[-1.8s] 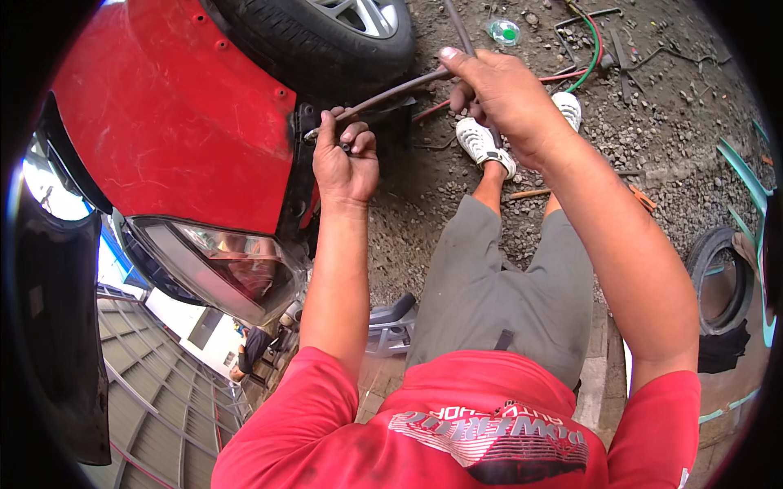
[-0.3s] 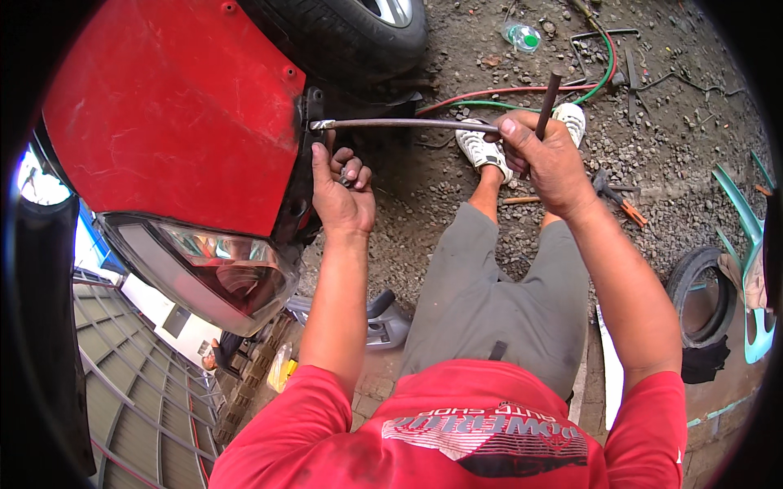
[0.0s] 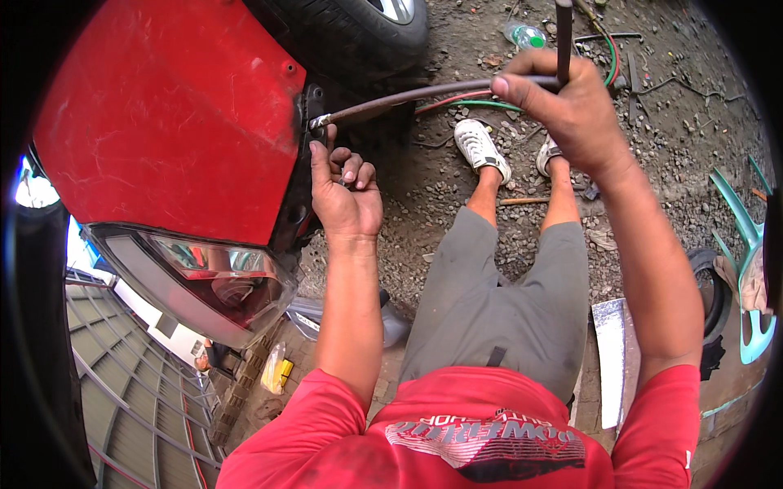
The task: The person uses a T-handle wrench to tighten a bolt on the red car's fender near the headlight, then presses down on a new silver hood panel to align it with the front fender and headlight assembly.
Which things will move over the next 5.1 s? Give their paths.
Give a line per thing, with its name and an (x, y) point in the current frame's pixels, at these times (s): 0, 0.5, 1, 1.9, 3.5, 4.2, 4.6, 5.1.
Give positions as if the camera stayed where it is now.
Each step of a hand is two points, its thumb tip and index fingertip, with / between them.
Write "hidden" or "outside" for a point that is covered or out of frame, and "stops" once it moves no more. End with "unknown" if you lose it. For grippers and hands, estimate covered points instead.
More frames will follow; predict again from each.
T-handle socket wrench: (447, 88) (445, 111) (438, 118) (460, 122) (529, 185) (518, 221) (532, 232) (520, 254)
small metal bolt: (347, 183) (346, 185) (347, 174) hidden (396, 188) (404, 233) (398, 230) (389, 231)
left hand: (307, 146)/(333, 129) (309, 145)/(330, 132) (310, 138)/(335, 123) (353, 107)/(365, 92) (389, 181)/(398, 169) (398, 227)/(405, 217) (396, 238)/(400, 215) (381, 229)/(385, 223)
right hand: (496, 86)/(505, 95) (502, 109)/(499, 133) (529, 114)/(516, 98) (532, 87)/(558, 106) (611, 231)/(593, 218) (553, 277)/(535, 257) (580, 276)/(556, 260) (604, 292)/(581, 286)

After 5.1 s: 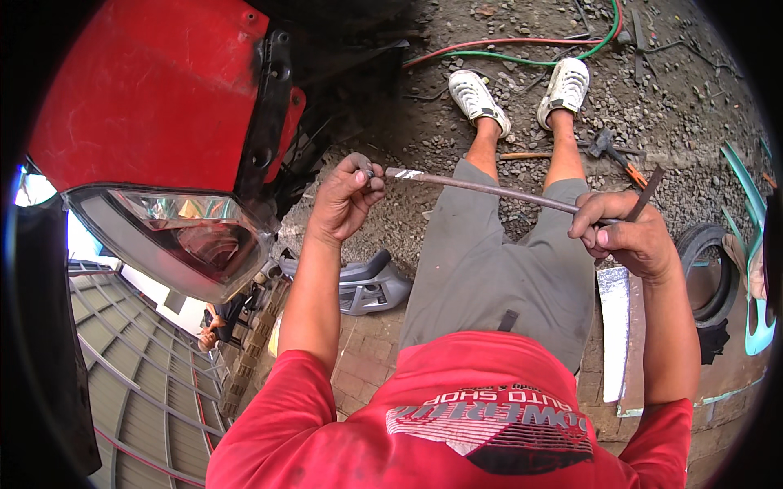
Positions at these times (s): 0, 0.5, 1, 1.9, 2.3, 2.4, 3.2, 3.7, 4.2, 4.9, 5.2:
T-handle socket wrench: (508, 192) (514, 165) (489, 166) (491, 206) (478, 209) (475, 215) (411, 179) (395, 195) (402, 154) (397, 168) (388, 142)
small metal bolt: (368, 175) (539, 205) (498, 210) (370, 198) hidden hidden hidden hidden hidden hidden hidden
left hand: (359, 172)/(364, 166) (432, 204)/(433, 187) (483, 217)/(482, 199) (367, 207)/(370, 193) (351, 208)/(355, 194) (346, 210)/(351, 197) (269, 176)/(279, 170) (263, 181)/(274, 173) (275, 173)/(296, 147) (287, 158)/(314, 159) (275, 150)/(299, 152)
right hand: (607, 239)/(581, 233) (558, 207)/(534, 195) (519, 214)/(502, 189) (587, 214)/(560, 204) (569, 224)/(545, 211) (566, 228)/(541, 217) (469, 199)/(446, 176) (462, 225)/(434, 204) (464, 169)/(450, 157) (456, 176)/(452, 170) (440, 149)/(438, 130)

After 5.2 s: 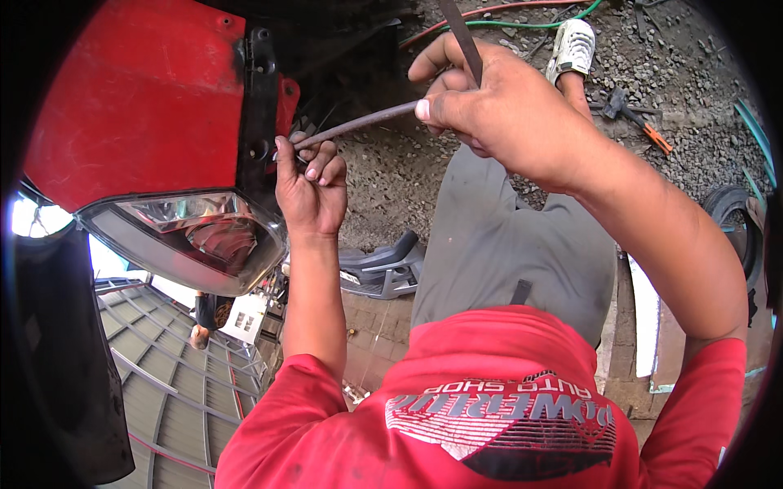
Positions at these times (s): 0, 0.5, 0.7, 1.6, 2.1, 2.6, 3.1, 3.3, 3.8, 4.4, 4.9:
T-handle socket wrench: (379, 116) (375, 204) (392, 149) (390, 125) (482, 175) (478, 164) (483, 176) (470, 181) (436, 175) (424, 173) (413, 162)
left hand: (273, 142)/(296, 140) (285, 160)/(311, 168) (292, 149)/(320, 149) (272, 165)/(288, 173) (355, 176)/(374, 168) (338, 211)/(335, 213) (316, 225)/(311, 226) (316, 226)/(312, 228) (308, 193)/(306, 188) (310, 192)/(306, 192) (337, 180)/(337, 185)
right hand: (427, 113)/(425, 95) (433, 232)/(407, 205) (442, 160)/(419, 156) (448, 125)/(432, 116) (577, 182)/(558, 170) (548, 180)/(531, 168) (542, 191)/(526, 179) (531, 196)/(515, 183) (496, 186)/(481, 173) (487, 186)/(470, 172) (475, 170)/(456, 158)

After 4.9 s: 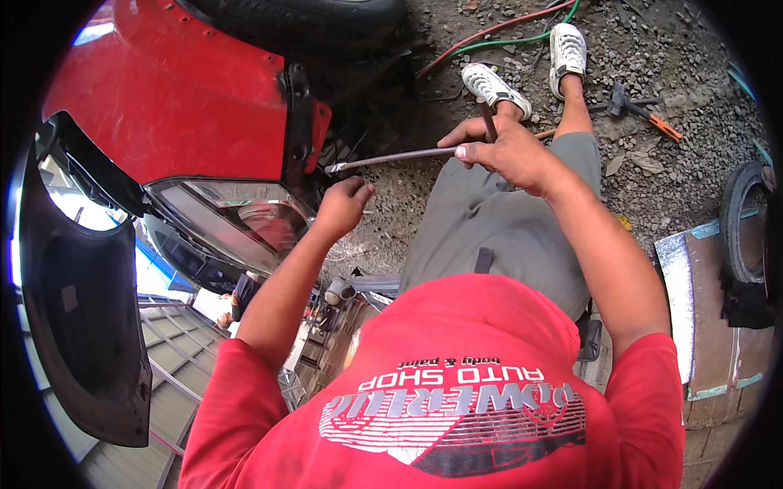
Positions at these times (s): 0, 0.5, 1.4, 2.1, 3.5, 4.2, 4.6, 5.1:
T-handle socket wrench: (414, 154) (444, 167) (409, 161) (394, 177) (392, 168) (375, 155) (379, 157) (373, 124)
left hand: (365, 185)/(366, 191) (337, 169)/(353, 165) (311, 168)/(323, 152) (312, 171)/(323, 155) (345, 213)/(344, 210) (349, 215)/(347, 214) (350, 223)/(350, 218) (352, 206)/(351, 205)
right hand: (462, 154)/(449, 149) (495, 172)/(481, 165) (460, 168)/(445, 158) (447, 196)/(423, 176) (433, 181)/(422, 172) (429, 162)/(413, 153) (427, 157)/(419, 146) (403, 113)/(401, 111)

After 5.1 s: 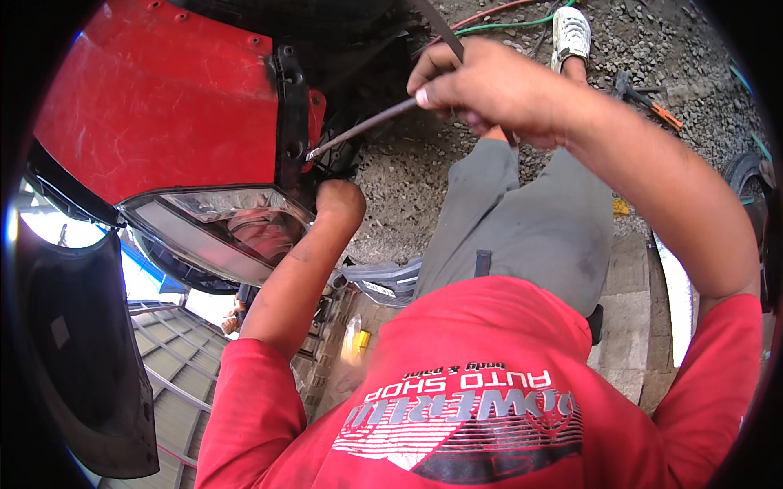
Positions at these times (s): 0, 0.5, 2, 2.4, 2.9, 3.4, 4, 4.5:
T-handle socket wrench: (385, 115) (393, 110) (382, 93) (379, 98) (386, 104) (387, 105) (384, 105) (386, 112)
left hand: (350, 202)/(348, 201) (334, 112)/(361, 116) (312, 123)/(329, 126) (309, 126)/(328, 126) (318, 131)/(335, 132) (321, 131)/(339, 130) (324, 132)/(341, 131) (313, 137)/(329, 138)
right hand: (424, 103)/(418, 100) (445, 90)/(460, 35) (441, 47)/(466, 53) (445, 50)/(463, 57) (448, 38)/(486, 79) (474, 46)/(490, 61) (462, 80)/(466, 57) (495, 88)/(470, 47)

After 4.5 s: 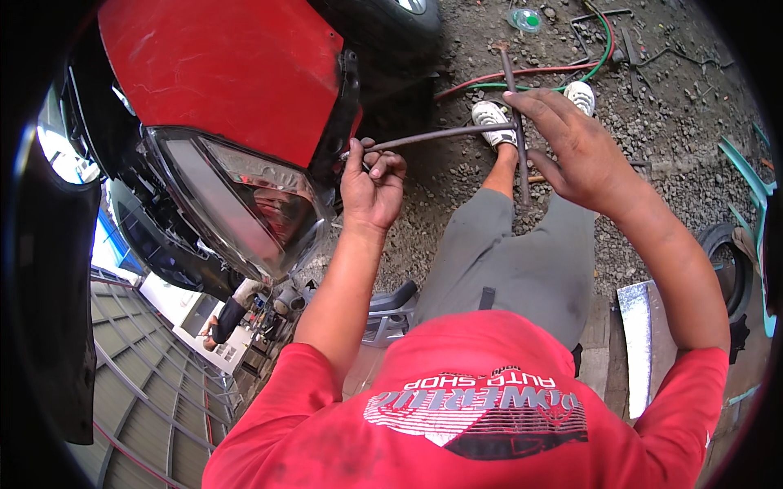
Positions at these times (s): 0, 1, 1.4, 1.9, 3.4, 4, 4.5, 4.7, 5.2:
T-handle socket wrench: (434, 134) (438, 142) (442, 140) (437, 131) (426, 132) (441, 161) (440, 148) (439, 133) (440, 128)
left hand: (350, 140)/(366, 145) (347, 204)/(342, 200) (350, 209)/(347, 204) (352, 211)/(347, 200) (352, 202)/(351, 192) (351, 200)/(348, 193) (352, 202)/(348, 192) (352, 201)/(350, 190) (421, 161)/(426, 154)
right hand: (532, 137)/(524, 101) (501, 118)/(515, 141) (527, 138)/(514, 86) (513, 122)/(509, 102) (478, 128)/(506, 128) (509, 125)/(479, 129) (519, 79)/(484, 115) (506, 61)/(477, 96) (507, 67)/(497, 93)

